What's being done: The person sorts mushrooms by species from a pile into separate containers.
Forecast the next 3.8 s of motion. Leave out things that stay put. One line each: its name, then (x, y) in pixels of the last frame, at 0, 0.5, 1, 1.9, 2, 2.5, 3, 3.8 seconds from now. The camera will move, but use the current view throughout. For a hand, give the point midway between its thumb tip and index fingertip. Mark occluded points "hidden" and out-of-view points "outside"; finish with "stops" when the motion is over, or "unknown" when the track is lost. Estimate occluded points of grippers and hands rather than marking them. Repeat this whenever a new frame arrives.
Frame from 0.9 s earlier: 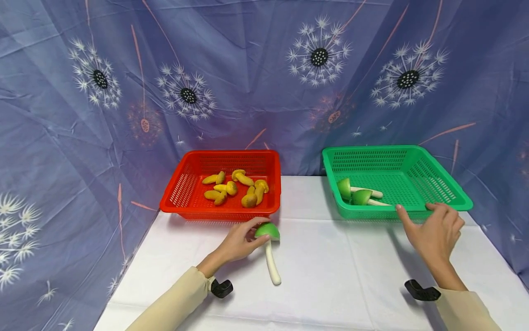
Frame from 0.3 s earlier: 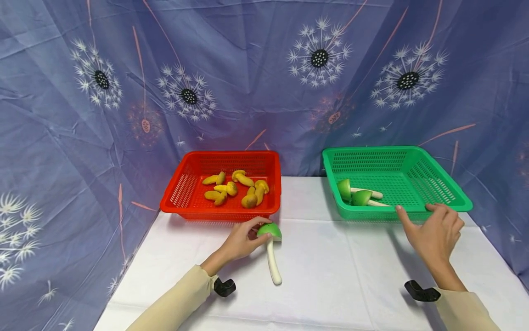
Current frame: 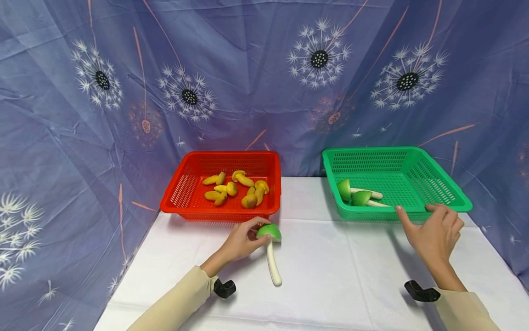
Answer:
green-capped mushroom with long white stem: (269, 249) (283, 248) (316, 215) (367, 167) (369, 164) (366, 163) (368, 166) (388, 187)
left hand: (275, 232) (288, 230) (320, 196) (367, 149) (369, 147) (366, 147) (368, 149) (368, 143)

